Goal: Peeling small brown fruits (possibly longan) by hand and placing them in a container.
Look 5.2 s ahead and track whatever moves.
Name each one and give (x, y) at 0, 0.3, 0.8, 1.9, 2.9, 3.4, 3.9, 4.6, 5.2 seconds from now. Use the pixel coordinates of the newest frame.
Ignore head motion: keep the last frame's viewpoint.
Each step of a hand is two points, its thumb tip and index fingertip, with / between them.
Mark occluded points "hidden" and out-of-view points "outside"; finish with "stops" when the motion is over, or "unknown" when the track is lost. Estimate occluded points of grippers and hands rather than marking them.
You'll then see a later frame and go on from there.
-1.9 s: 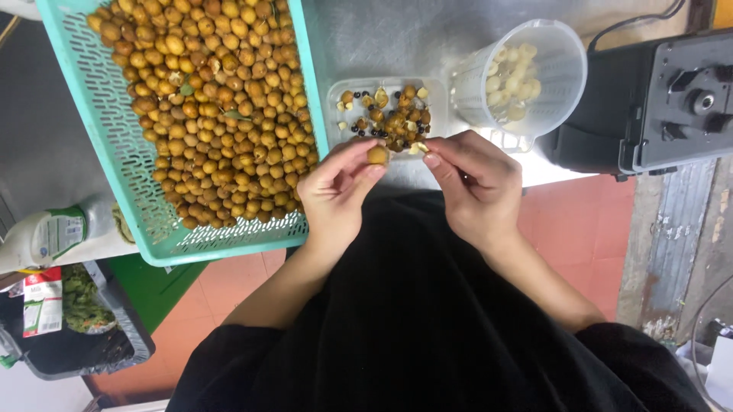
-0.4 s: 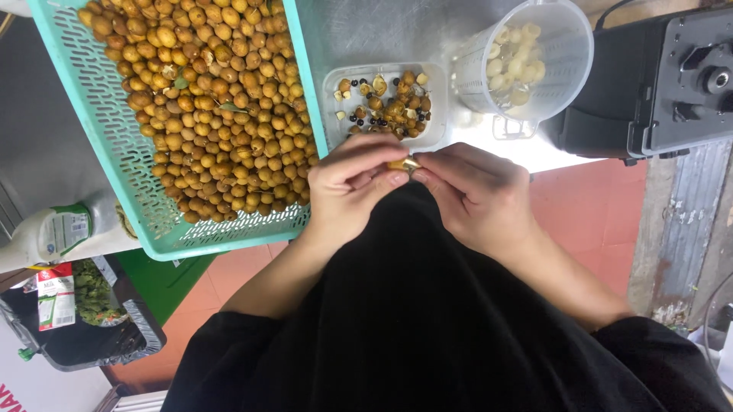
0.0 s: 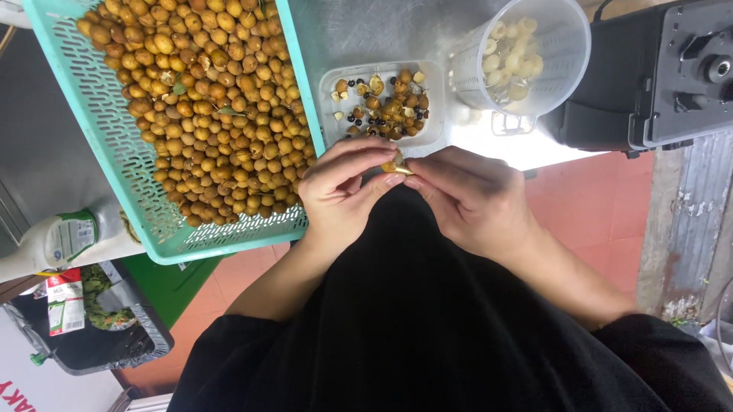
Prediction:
slim brass pitting tool: (404, 171) (406, 174) (404, 172) (410, 174) (418, 180) (420, 180) (418, 170) (421, 167) (423, 164)
longan fruit: (392, 162) (395, 170) (384, 162) (396, 162) (404, 174) (403, 175) (407, 170) (408, 156) (403, 162)
left hand: (400, 176)/(389, 150) (402, 178)/(389, 158) (391, 179)/(386, 147) (411, 184)/(392, 164) (397, 176)/(400, 156) (411, 187)/(403, 161) (409, 176)/(405, 158) (407, 162)/(407, 140) (392, 151)/(407, 138)
right hand: (410, 178)/(414, 158) (410, 178)/(414, 161) (414, 180)/(418, 160) (420, 177)/(423, 162) (425, 182)/(431, 166) (424, 183)/(428, 166) (425, 175)/(426, 180) (422, 164)/(428, 176) (430, 169)/(422, 178)

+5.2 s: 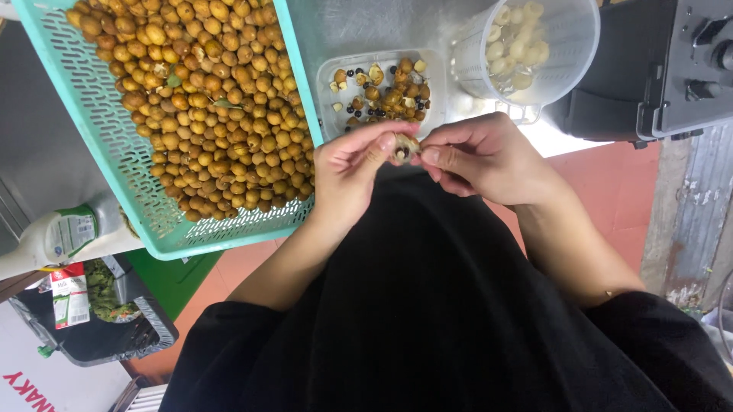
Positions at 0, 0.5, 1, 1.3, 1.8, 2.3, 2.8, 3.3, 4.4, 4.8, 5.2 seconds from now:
slim brass pitting tool: (421, 150) (417, 155) (413, 145) (411, 147) (428, 132) (428, 121) (449, 140) (591, 68) (383, 138) (391, 150) (400, 149)
longan fruit: (402, 149) (405, 140) (399, 137) (393, 139) (394, 136) (394, 127) (405, 128) (546, 55) hidden hidden hidden
longan fruit: hidden hidden hidden hidden hidden hidden hidden hidden (362, 132) (375, 142) (380, 138)
left hand: (389, 136)/(405, 123) (394, 140)/(399, 116) (397, 153)/(399, 117) (392, 149)/(397, 117) (393, 146)/(395, 115) (388, 136)/(384, 110) (392, 136)/(384, 109) (332, 110)/(335, 89) (360, 147)/(361, 107) (378, 153)/(379, 116) (388, 155)/(385, 115)
right hand: (428, 154)/(420, 164) (422, 157)/(424, 171) (420, 146)/(415, 153) (421, 152)/(416, 159) (408, 143)/(415, 142) (408, 143)/(411, 125) (420, 133)/(425, 122) (572, 69)/(587, 60) (395, 145)/(397, 130) (398, 151)/(399, 140) (402, 157)/(404, 143)

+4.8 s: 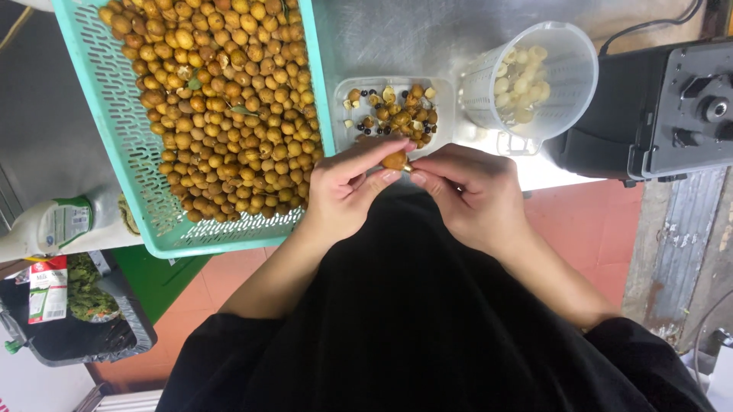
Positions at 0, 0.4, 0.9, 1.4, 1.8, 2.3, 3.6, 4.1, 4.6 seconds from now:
slim brass pitting tool: (409, 168) (417, 168) (417, 165) (420, 169) (422, 173) (426, 159) (430, 157) (443, 159) (456, 153)
longan fruit: (394, 159) (400, 157) (402, 162) (403, 168) (410, 176) (409, 154) (409, 160) (410, 163) (405, 154)
left hand: (395, 170)/(401, 136) (407, 173)/(408, 136) (407, 176)/(405, 144) (400, 173)/(403, 143) (418, 190)/(416, 156) (406, 161)/(418, 144) (403, 163)/(408, 138) (405, 163)/(405, 143) (402, 153)/(404, 136)
right hand: (416, 170)/(417, 160) (419, 176)/(422, 163) (419, 175)/(426, 163) (416, 180)/(426, 164) (425, 181)/(430, 165) (434, 170)/(428, 176) (421, 163)/(424, 148) (422, 158)/(428, 149) (424, 152)/(422, 146)

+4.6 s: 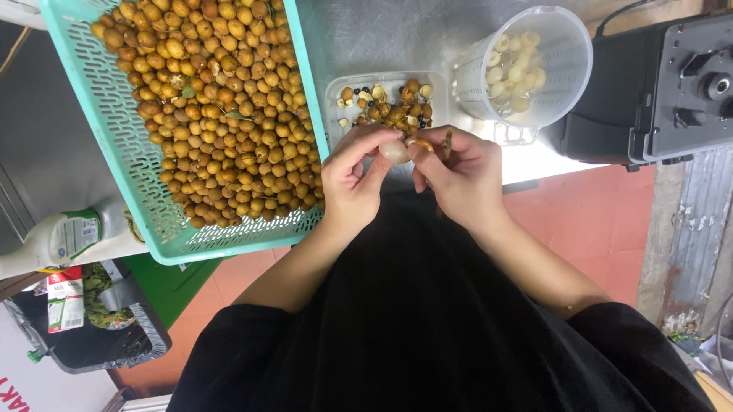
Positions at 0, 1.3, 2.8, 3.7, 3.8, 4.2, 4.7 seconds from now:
slim brass pitting tool: (447, 147) (450, 140) (464, 140) (396, 160) (392, 157) (397, 163) (402, 165)
longan fruit: hidden hidden hidden (373, 143) (376, 146) (383, 156) (391, 158)
left hand: (393, 150)/(393, 133) (385, 150)/(385, 133) (293, 111)/(281, 97) (360, 155)/(365, 123) (367, 158)/(372, 128) (385, 172)/(384, 139) (387, 169)/(391, 139)
right hand: (414, 148)/(413, 142) (419, 140)/(416, 136) (413, 127)/(414, 121) (407, 167)/(407, 149) (401, 168)/(402, 152) (401, 168)/(405, 152) (410, 173)/(408, 161)

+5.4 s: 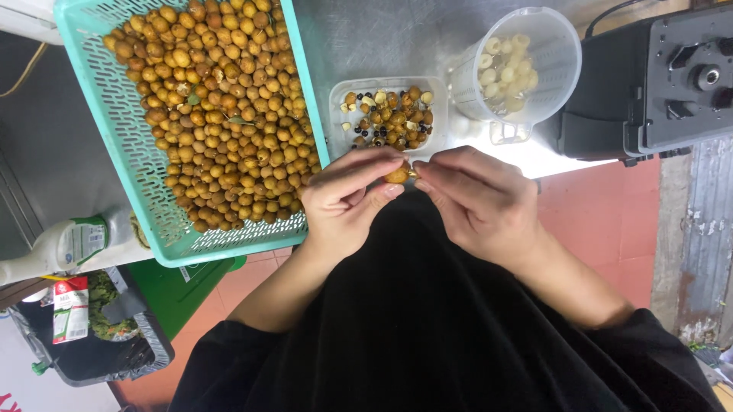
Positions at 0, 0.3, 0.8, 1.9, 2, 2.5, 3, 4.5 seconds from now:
slim brass pitting tool: (412, 173) (406, 169) (420, 179) (434, 165) (439, 176) (437, 161) (431, 166) (424, 158)
longan fruit: (396, 173) (384, 164) (385, 167) (423, 161) (428, 171) (423, 156) (418, 160) (403, 153)
left hand: (400, 187)/(399, 161) (384, 175)/(384, 143) (381, 169)/(385, 145) (421, 167)/(425, 142) (423, 174)/(428, 150) (413, 159)/(421, 139) (409, 153)/(419, 140) (397, 157)/(397, 139)
right hand: (418, 178)/(423, 163) (418, 178)/(418, 168) (423, 195)/(423, 177) (448, 173)/(447, 158) (451, 175)/(449, 166) (441, 174)/(437, 167) (441, 168)/(434, 175) (411, 158)/(419, 149)

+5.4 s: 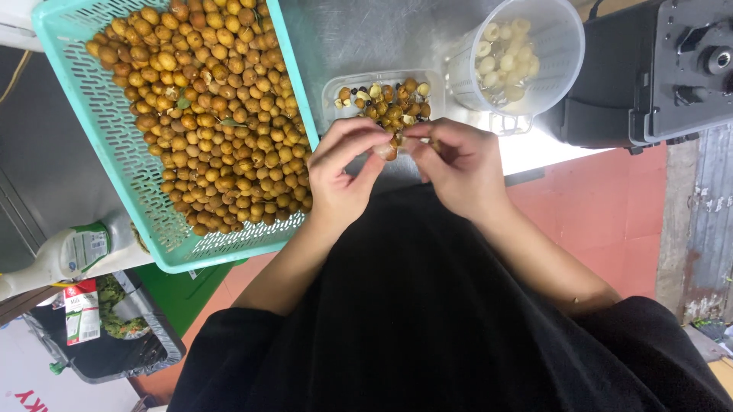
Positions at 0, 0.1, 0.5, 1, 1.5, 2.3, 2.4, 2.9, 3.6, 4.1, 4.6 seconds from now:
slim brass pitting tool: (433, 143) (431, 141) (434, 145) (434, 147) (426, 139) (427, 134) (427, 133) (428, 130) (389, 143) (400, 152) (408, 156)
longan fruit: (387, 149) (389, 147) (391, 151) (391, 155) (367, 135) hidden hidden hidden hidden hidden hidden
longan fruit: hidden hidden hidden hidden hidden hidden hidden (306, 104) (371, 137) (381, 149) (391, 152)
left hand: (384, 148)/(388, 132) (386, 148)/(389, 132) (385, 152)/(388, 135) (385, 155)/(391, 138) (372, 145)/(369, 126) (275, 77)/(266, 64) (280, 69)/(263, 55) (308, 114)/(297, 91) (373, 149)/(369, 119) (388, 161)/(385, 134) (397, 164)/(390, 133)
right hand: (418, 141)/(416, 135) (408, 147)/(403, 140) (406, 152)/(407, 144) (408, 153)/(407, 146) (408, 138)/(410, 126) (523, 91)/(545, 83) (518, 100)/(523, 100) (435, 137)/(433, 119) (397, 150)/(400, 135) (407, 157)/(410, 146) (412, 160)/(415, 147)

